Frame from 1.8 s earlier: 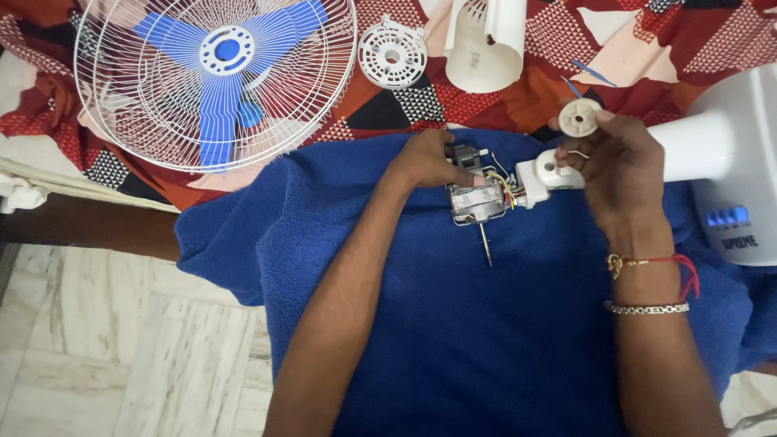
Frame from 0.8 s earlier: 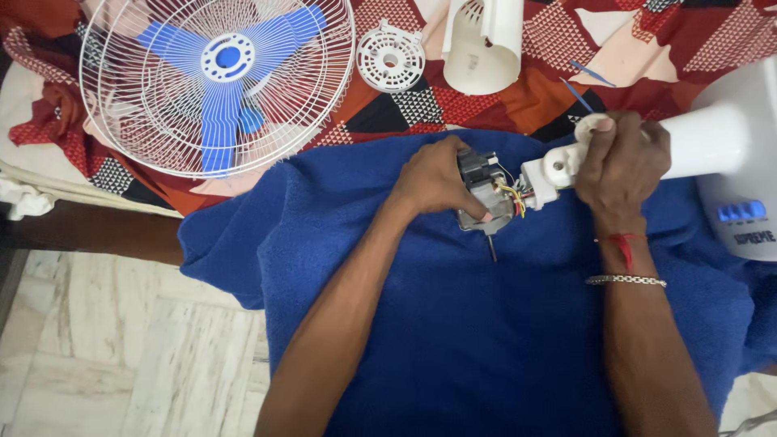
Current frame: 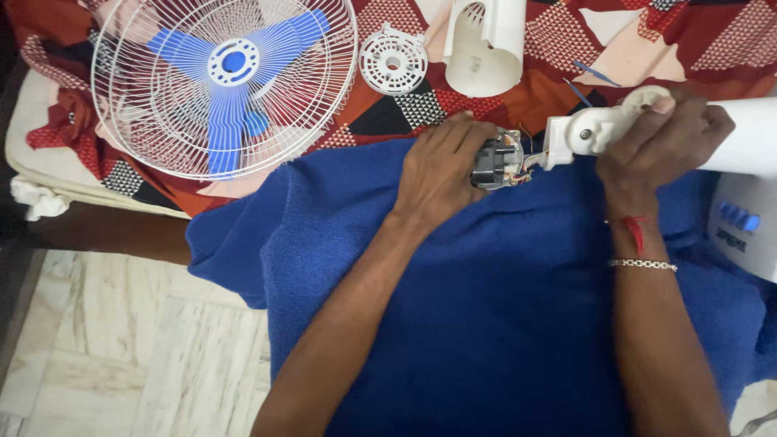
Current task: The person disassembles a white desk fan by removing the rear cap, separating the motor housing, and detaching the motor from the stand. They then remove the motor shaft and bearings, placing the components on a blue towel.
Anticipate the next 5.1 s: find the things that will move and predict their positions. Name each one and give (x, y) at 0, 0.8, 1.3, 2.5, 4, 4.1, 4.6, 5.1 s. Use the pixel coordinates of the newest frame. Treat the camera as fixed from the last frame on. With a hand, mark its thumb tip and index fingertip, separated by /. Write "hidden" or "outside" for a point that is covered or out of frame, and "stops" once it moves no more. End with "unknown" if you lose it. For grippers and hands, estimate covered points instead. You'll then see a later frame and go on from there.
round white plastic gear: (645, 102) (594, 120) (556, 179) (530, 147) (508, 159) (509, 160) (510, 159) (508, 126)
fan motor with black gearbox: (498, 161) (488, 158) (487, 161) (486, 164) (482, 164) (482, 165) (483, 164) (483, 140)
white fan stand with blue buttons: (734, 140) (697, 130) stops
left hand: (485, 184)/(493, 128) (485, 197)/(480, 122) (478, 200)/(482, 130) (479, 202)/(481, 130) (478, 204)/(481, 129) (479, 205)/(481, 131) (479, 201)/(480, 129) (475, 169)/(451, 133)
right hand: (666, 109)/(660, 111) (620, 119)/(604, 120) (567, 173)/(564, 169) (545, 145)/(543, 126) (511, 173)/(521, 123) (511, 179)/(516, 129) (508, 171)/(509, 135) (489, 157)/(507, 100)

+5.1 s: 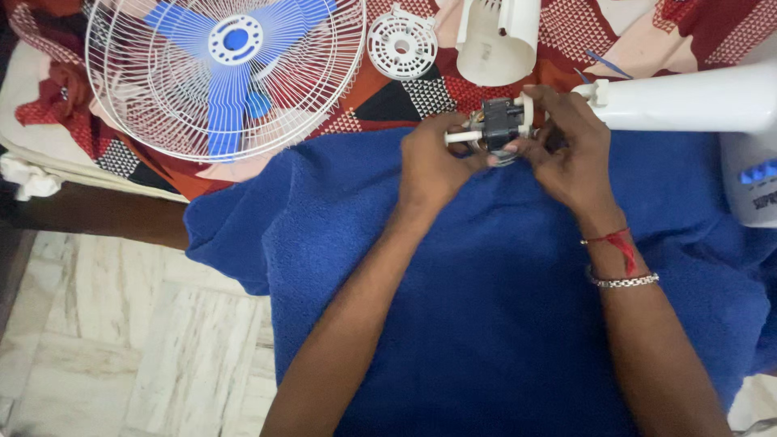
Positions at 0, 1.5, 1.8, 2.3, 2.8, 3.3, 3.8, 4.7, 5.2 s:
left hand: (490, 159)/(465, 121) (455, 126)/(460, 140) (458, 137)/(460, 128) (459, 141)/(458, 129) (459, 142)/(458, 129) (459, 141)/(458, 127) (457, 135)/(457, 124) stops
right hand: (505, 146)/(528, 87) (525, 156)/(533, 96) (531, 145)/(535, 96) (538, 143)/(537, 101) (538, 120)/(535, 97) (539, 117)/(535, 97) (524, 136)/(531, 97) (539, 117)/(536, 88) (534, 120)/(532, 89)

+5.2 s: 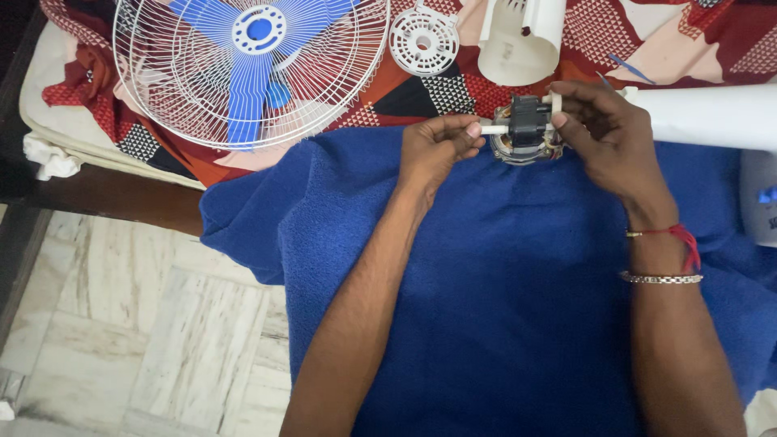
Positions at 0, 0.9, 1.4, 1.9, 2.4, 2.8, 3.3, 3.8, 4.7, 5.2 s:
round white plastic gear: (556, 108) (558, 98) (623, 77) (565, 109) (600, 99) (570, 122) (565, 120) (569, 111) (553, 115) (551, 121)
left hand: (476, 127)/(478, 120) (481, 123)/(480, 120) (469, 111)/(475, 124) (459, 104)/(466, 110) (464, 106)/(467, 111) (474, 125)/(476, 123) (476, 130)/(476, 126) (475, 136)/(475, 129) (475, 135)/(474, 128) (475, 141)/(472, 135)
right hand: (556, 120)/(555, 89) (560, 107)/(560, 78) (621, 87)/(642, 50) (575, 109)/(575, 85) (604, 119)/(614, 109) (583, 113)/(585, 97) (559, 139)/(575, 101) (564, 129)/(579, 89) (563, 119)/(560, 101) (556, 140)/(559, 104)

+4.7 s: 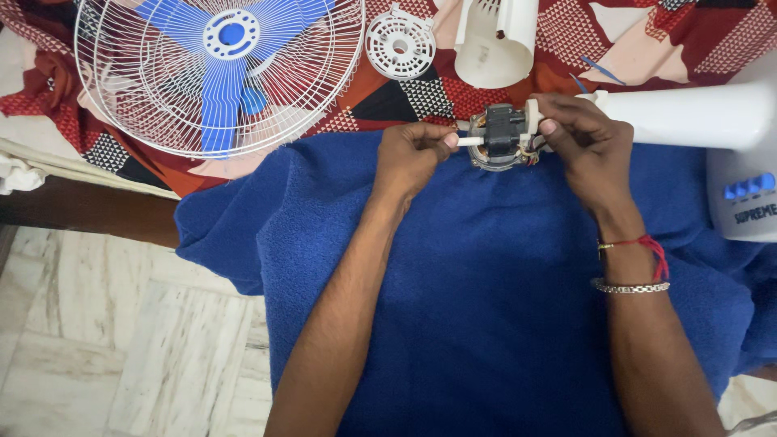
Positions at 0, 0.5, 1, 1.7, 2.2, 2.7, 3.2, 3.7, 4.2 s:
left hand: (457, 138)/(455, 131) (456, 144)/(454, 138) (458, 142)/(455, 138) (451, 129)/(451, 124) (452, 117)/(451, 137) (455, 117)/(454, 142) (460, 136)/(456, 127) (455, 121)/(455, 142) (452, 111)/(451, 144)
right hand: (542, 122)/(539, 103) (536, 142)/(538, 107) (530, 132)/(534, 105) (516, 143)/(528, 89) (517, 150)/(530, 90) (536, 115)/(532, 86) (536, 103)/(526, 91) (532, 106)/(531, 90) (530, 109)/(528, 90)

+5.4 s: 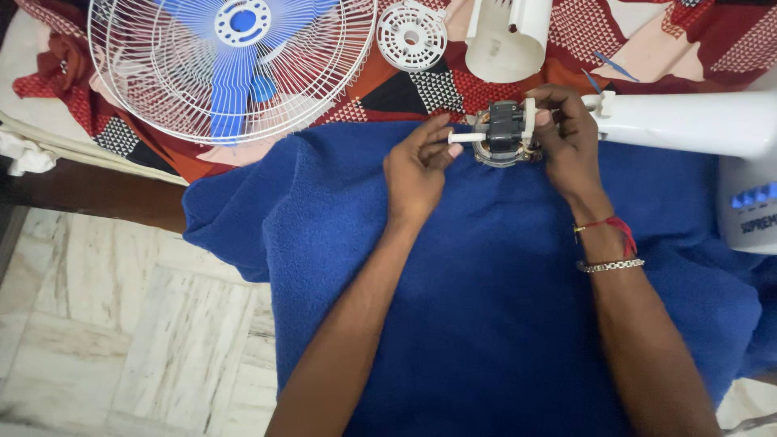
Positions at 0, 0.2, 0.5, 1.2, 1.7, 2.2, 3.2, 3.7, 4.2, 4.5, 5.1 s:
left hand: (457, 147)/(446, 115) (456, 142)/(456, 126) (453, 130)/(455, 132) (451, 118)/(450, 155) (458, 106)/(451, 141) (462, 145)/(452, 131) (458, 130)/(443, 147) (453, 116)/(445, 148) (462, 143)/(456, 124) (451, 130)/(454, 140) (451, 139)/(454, 128)

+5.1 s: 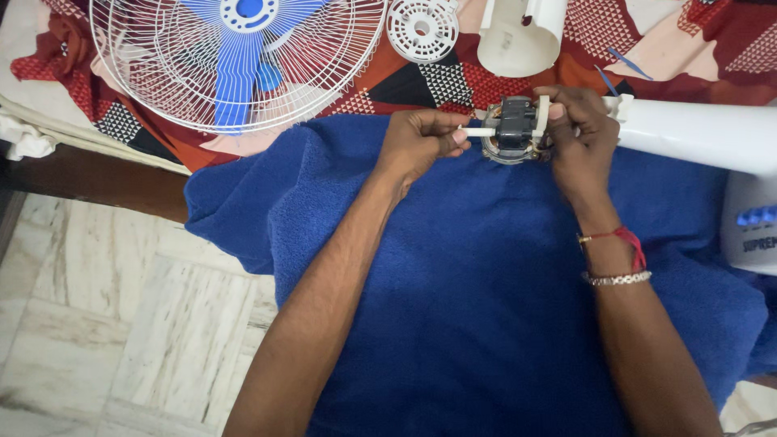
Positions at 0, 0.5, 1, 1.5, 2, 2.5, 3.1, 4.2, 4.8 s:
round white plastic gear: (543, 115) (545, 115) (543, 116) (541, 117) (544, 120) (542, 122) (556, 121) (560, 114) (553, 119)
left hand: (462, 133)/(465, 121) (466, 120)/(466, 136) (469, 107)/(464, 149) (472, 110)/(460, 147) (474, 113)/(466, 148) (468, 143)/(465, 124) (480, 151)/(474, 136) (479, 139)/(481, 119) (475, 131)/(480, 123)
right hand: (547, 102)/(541, 94) (554, 102)/(543, 89) (549, 105)/(541, 94) (550, 104)/(541, 94) (554, 102)/(540, 99) (552, 108)/(537, 107) (564, 104)/(548, 104) (542, 139)/(562, 94) (563, 110)/(556, 99)

